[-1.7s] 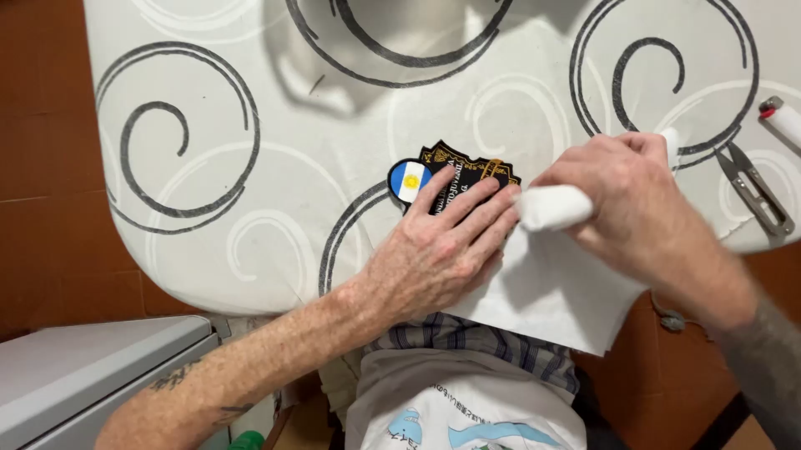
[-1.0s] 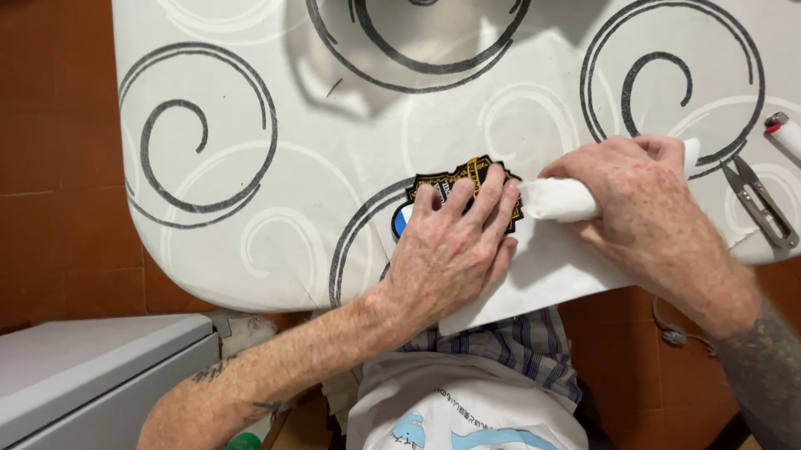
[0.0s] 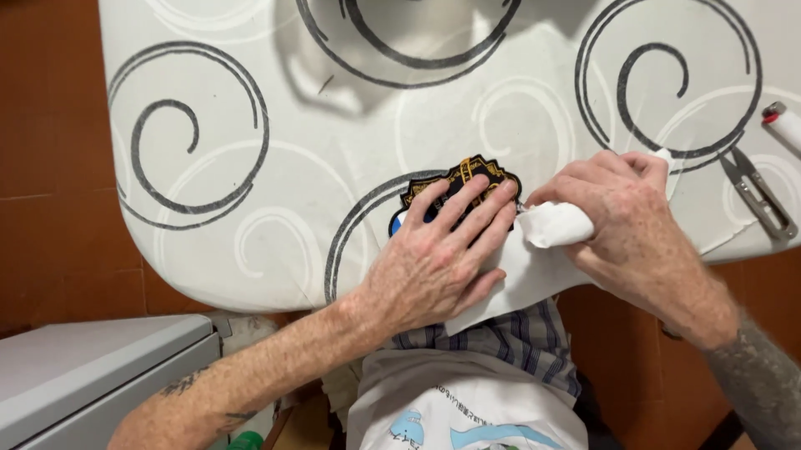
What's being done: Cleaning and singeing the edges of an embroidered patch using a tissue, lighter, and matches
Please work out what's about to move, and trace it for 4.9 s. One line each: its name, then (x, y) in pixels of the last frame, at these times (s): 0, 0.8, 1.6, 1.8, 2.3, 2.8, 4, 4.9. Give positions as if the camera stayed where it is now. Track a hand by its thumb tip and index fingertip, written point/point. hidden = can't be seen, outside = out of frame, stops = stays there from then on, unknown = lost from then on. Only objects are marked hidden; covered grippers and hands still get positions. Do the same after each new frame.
black and gold embroidered patch: (458, 198) (464, 222) (494, 216) (498, 216) stops
white tissue backing sheet: (546, 247) (508, 130) (510, 115) (507, 118) (493, 124) (494, 120) (498, 117) (501, 117)
left hand: (504, 273)/(514, 204) (483, 291)/(488, 214) (510, 282)/(515, 273) (514, 284)/(525, 271) (519, 281)/(523, 272) (520, 272)/(523, 269) (526, 263)/(530, 261) (524, 263)/(527, 258)
right hand: (550, 234)/(542, 204) (559, 191)/(587, 132) (526, 283)/(531, 268) (531, 285)/(531, 271) (528, 276)/(535, 270) (534, 273)/(543, 266) (541, 264)/(550, 258) (539, 260)/(546, 256)

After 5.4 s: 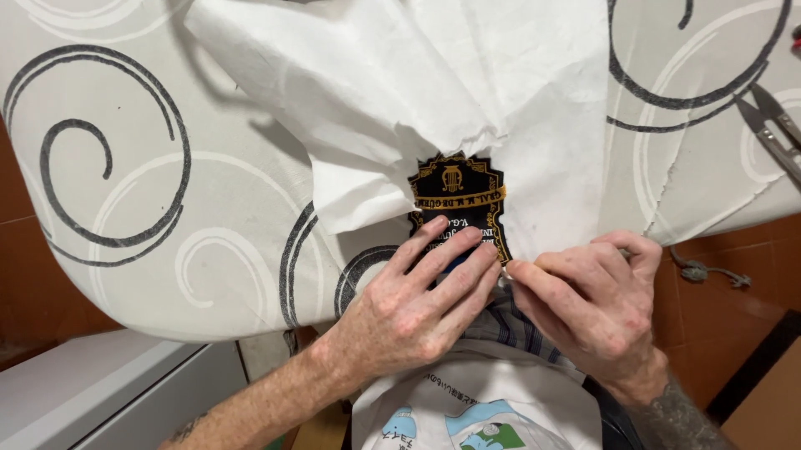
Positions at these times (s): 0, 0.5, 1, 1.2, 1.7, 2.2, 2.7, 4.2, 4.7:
black and gold embroidered patch: (457, 216) (460, 219) (467, 221) (466, 222) (464, 221) (462, 226) (459, 228) (471, 250) (469, 241)
white tissue backing sheet: (457, 98) (457, 102) (497, 110) (497, 110) (493, 107) (487, 119) (487, 116) (462, 125) (459, 122)
left hand: (482, 289)/(496, 268) (486, 277)/(496, 270) (484, 287)/(485, 281) (485, 285)/(489, 278) (476, 289)/(495, 267) (486, 285)/(495, 264) (464, 293)/(485, 268) (495, 303)/(504, 241) (480, 288)/(500, 246)
right hand: (509, 277)/(514, 267) (537, 261)/(547, 257) (518, 292)/(512, 270) (534, 282)/(510, 267) (523, 278)/(529, 226) (520, 253)/(508, 245) (507, 258)/(518, 234) (531, 245)/(514, 233) (529, 249)/(533, 206)

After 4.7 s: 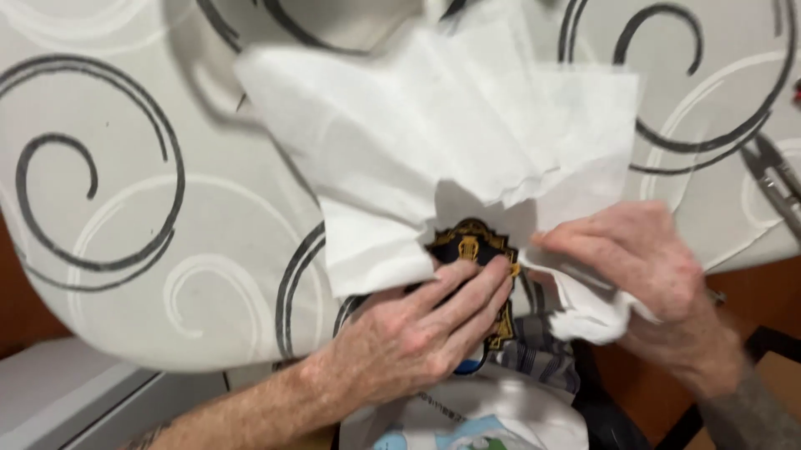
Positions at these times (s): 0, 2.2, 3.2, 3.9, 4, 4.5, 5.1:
black and gold embroidered patch: (478, 275) (445, 270) (523, 194) (515, 164) (515, 167) stops
white tissue backing sheet: (469, 150) outside stops
metal thread snips: (775, 177) (775, 177) (775, 177) (614, 258) (615, 258) (605, 263) (605, 260)
left hand: (488, 325)/(510, 283) (437, 289)/(422, 226) (553, 253)/(533, 168) (529, 222)/(522, 148) stops
right hand: (536, 283)/(542, 240) outside (738, 215)/(800, 166) (600, 270)/(558, 253) (589, 268)/(554, 258) (568, 259)/(539, 281) (559, 257)/(546, 288)

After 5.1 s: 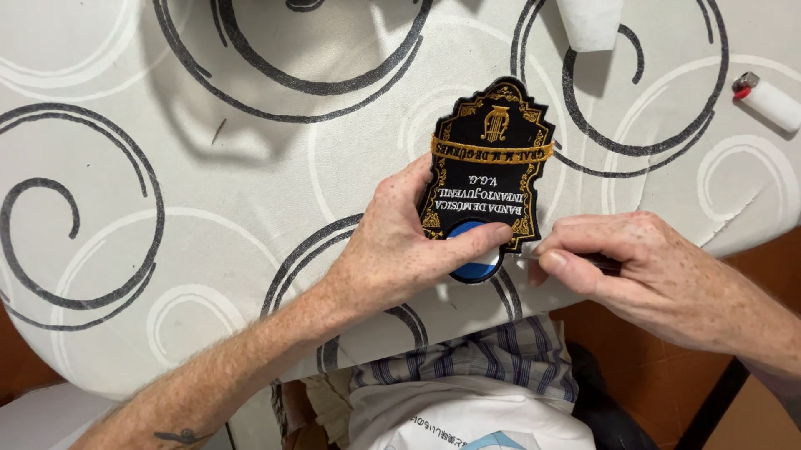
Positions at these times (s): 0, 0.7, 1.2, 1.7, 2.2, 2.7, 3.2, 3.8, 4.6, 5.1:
black and gold embroidered patch: (488, 179) (492, 179) (438, 170) (440, 177) (442, 174) (465, 180) (469, 186) (471, 187) (473, 188) (464, 179)
metal thread snips: (591, 260) (596, 268) (543, 243) (523, 236) (524, 237) (572, 240) (543, 242) (543, 244) (536, 246) (588, 222)
left hand: (507, 229)/(501, 161) (510, 229)/(502, 163) (491, 203)/(475, 165) (487, 206)/(465, 171) (490, 205)/(469, 168) (499, 220)/(479, 168) (500, 222)/(480, 163) (500, 224)/(481, 163) (502, 227)/(483, 165) (499, 214)/(480, 160)
right hand: (544, 260)/(537, 292) (567, 275)/(548, 268) (546, 257)/(514, 249) (533, 250)/(504, 253) (531, 251)/(507, 255) (556, 250)/(567, 205) (555, 253)/(546, 213) (553, 257)/(547, 216) (554, 258)/(545, 222) (521, 238)/(524, 218)

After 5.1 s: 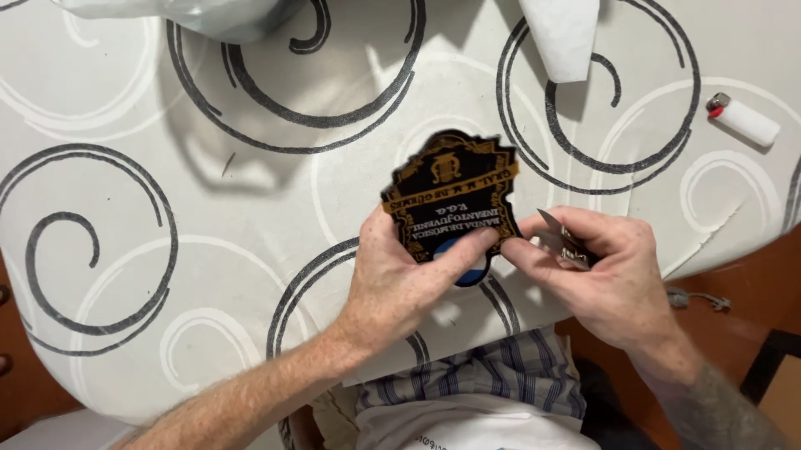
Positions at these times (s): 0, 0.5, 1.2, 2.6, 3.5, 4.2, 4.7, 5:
black and gold embroidered patch: (454, 205) (436, 188) (456, 200) (446, 327) (450, 325) (454, 329) (454, 330) (465, 304)
metal thread snips: (566, 243) (558, 252) (518, 193) stops
white lighter with red button: (743, 120) (743, 120) (734, 140) (724, 139) stops
left hand: (487, 236)/(469, 187) (470, 216)/(449, 167) (466, 224)/(456, 164) (492, 295)/(475, 308) (499, 286)/(486, 297) (502, 295)/(480, 306) (502, 295)/(489, 299) (495, 284)/(502, 247)
right hand: (513, 257)/(515, 238) (512, 269)/(511, 239) (707, 133)/(722, 98) (515, 292)/(508, 292) (536, 264)/(524, 252) (533, 280)/(517, 286) (546, 265)/(545, 250) (537, 276)/(526, 239)

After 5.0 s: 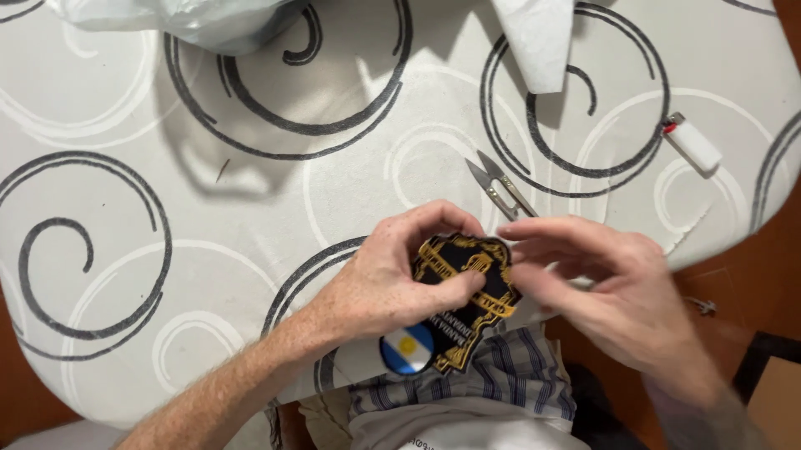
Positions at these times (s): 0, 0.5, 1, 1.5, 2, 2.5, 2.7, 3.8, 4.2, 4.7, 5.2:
black and gold embroidered patch: (451, 300) (472, 227) (473, 237) (465, 225) (463, 223) (464, 218) (464, 219) (442, 201) (443, 200) (438, 194) (439, 195)
white lighter with red button: (692, 143) (692, 143) (689, 193) (608, 240) (567, 264) (567, 265) (585, 270) (555, 237) (551, 239) (559, 236) (555, 231)
left hand: (478, 280)/(485, 246) (475, 250)/(474, 215) (479, 259)/(478, 233) (464, 239)/(449, 205) (462, 237)/(446, 195) (465, 234)/(444, 195) (464, 235)/(442, 195) (441, 221)/(405, 177) (442, 221)/(406, 174) (440, 216)/(403, 172) (441, 215)/(405, 171)
right hand: (519, 273)/(508, 238) (655, 168)/(691, 112) (687, 209)/(656, 175) (613, 247)/(612, 235) (555, 276)/(601, 292) (549, 276)/(597, 294) (588, 272)/(603, 263) (577, 217)/(555, 208) (567, 222)/(553, 208) (577, 220)/(555, 206) (577, 223)/(550, 203)

